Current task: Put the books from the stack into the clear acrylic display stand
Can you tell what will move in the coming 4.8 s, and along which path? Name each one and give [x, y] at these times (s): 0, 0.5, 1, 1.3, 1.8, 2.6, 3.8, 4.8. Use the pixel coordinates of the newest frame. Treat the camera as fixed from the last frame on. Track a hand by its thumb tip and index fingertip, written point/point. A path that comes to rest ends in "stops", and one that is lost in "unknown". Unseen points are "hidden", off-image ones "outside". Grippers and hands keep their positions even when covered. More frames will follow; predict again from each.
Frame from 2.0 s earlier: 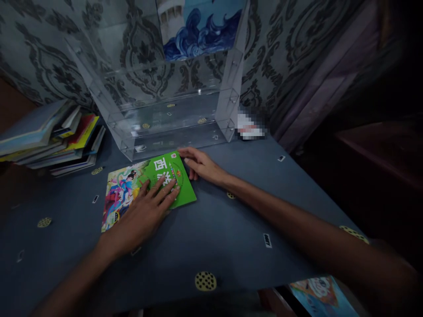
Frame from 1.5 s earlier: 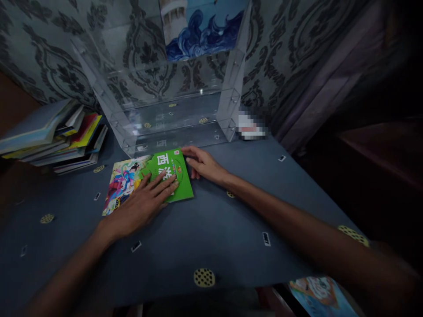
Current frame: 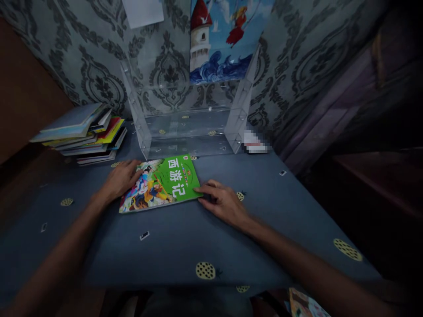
green illustrated storybook: [161, 182] [176, 199] [182, 191] [182, 191] [182, 187] [182, 191] [182, 189] [183, 185]
left hand: [143, 170]/[142, 165] [156, 207]/[159, 191] [167, 199]/[166, 184] [168, 195]/[166, 178] [169, 196]/[164, 178] [167, 191]/[164, 179] [172, 185]/[172, 176] [215, 199]/[199, 176]
right hand: [200, 199]/[190, 191] [208, 174]/[197, 169] [202, 163]/[192, 159] [204, 161]/[192, 158] [213, 188]/[198, 183] [206, 226]/[203, 202] [203, 168]/[197, 160] [208, 169]/[206, 167]

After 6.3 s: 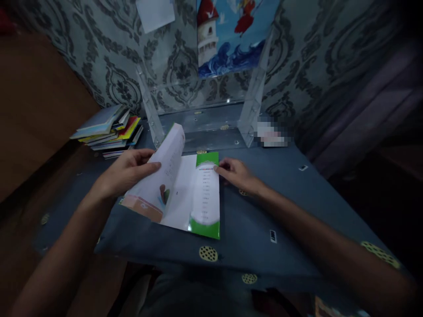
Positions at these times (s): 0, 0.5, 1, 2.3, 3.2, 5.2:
green illustrated storybook: [173, 187] [193, 190] [193, 186] [197, 158] [203, 149] [198, 80]
left hand: [163, 163]/[162, 156] [202, 183]/[200, 182] [210, 184]/[208, 186] [181, 150]/[183, 140] unknown
right hand: [211, 167]/[213, 171] [209, 155]/[197, 167] [209, 156]/[198, 168] [242, 130]/[216, 138] [238, 135]/[228, 138] [248, 44]/[238, 27]

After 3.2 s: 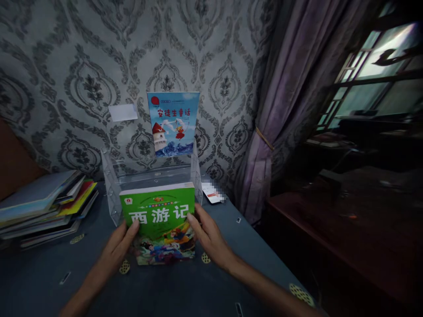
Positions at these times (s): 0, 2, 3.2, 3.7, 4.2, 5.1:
green illustrated storybook: [162, 228] [156, 173] [173, 127] [177, 126] [176, 139] [177, 147]
right hand: [187, 214]/[181, 213] [183, 158]/[177, 146] [198, 118]/[191, 114] [198, 118]/[193, 117] [195, 127]/[190, 129] [196, 140]/[194, 141]

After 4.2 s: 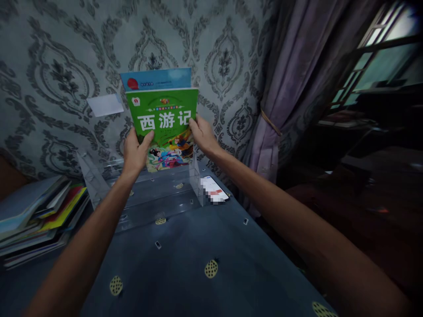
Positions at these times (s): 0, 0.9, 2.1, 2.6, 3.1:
green illustrated storybook: [165, 132] [167, 143] stops
left hand: [153, 131]/[148, 128] [149, 147]/[146, 148] [147, 153]/[143, 151] outside [108, 315]/[137, 316]
right hand: [188, 116]/[183, 118] [190, 132]/[188, 133] [204, 134]/[196, 141] [151, 228]/[145, 233] [119, 280]/[112, 282]

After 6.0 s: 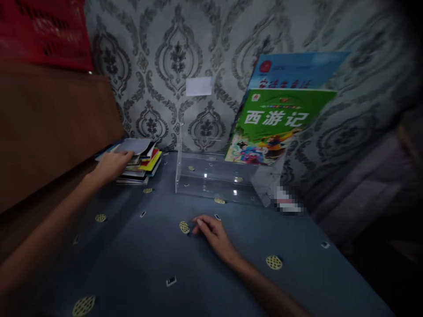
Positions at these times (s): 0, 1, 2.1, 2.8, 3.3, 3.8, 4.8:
plain gray notebook: [132, 147] [147, 202] [165, 236] [163, 235] [162, 234] [187, 249] [199, 240]
left hand: [123, 161]/[130, 157] [140, 228]/[151, 220] [165, 225]/[173, 217] [157, 208]/[161, 202] [156, 203]/[159, 202] [166, 227]/[170, 220] [173, 233]/[184, 228]
right hand: [195, 218]/[190, 225] [193, 220]/[190, 225] [183, 248]/[181, 243] [182, 254]/[179, 241] [178, 263]/[173, 240] [182, 241]/[180, 224] [210, 234]/[210, 214]

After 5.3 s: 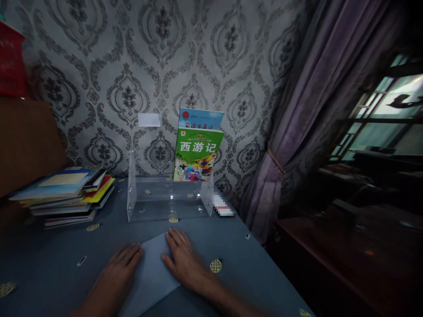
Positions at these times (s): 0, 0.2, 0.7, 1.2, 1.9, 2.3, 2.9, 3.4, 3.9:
plain gray notebook: [152, 271] [152, 275] [154, 270] [150, 269] [152, 261] [155, 256] [160, 232] [170, 255] [165, 259]
left hand: [122, 268]/[144, 254] [135, 266]/[151, 251] [157, 299]/[161, 256] [157, 305]/[158, 258] [146, 293]/[167, 278] [145, 281]/[149, 286] [147, 235]/[140, 245] [159, 225]/[157, 231] [155, 224]/[157, 228]
right hand: [162, 257]/[165, 235] [162, 257]/[165, 235] [162, 256]/[165, 235] [168, 260]/[168, 240] [174, 283]/[169, 265] [172, 271]/[171, 265] [180, 232]/[177, 232] [184, 236]/[181, 242] [180, 241]/[177, 248]

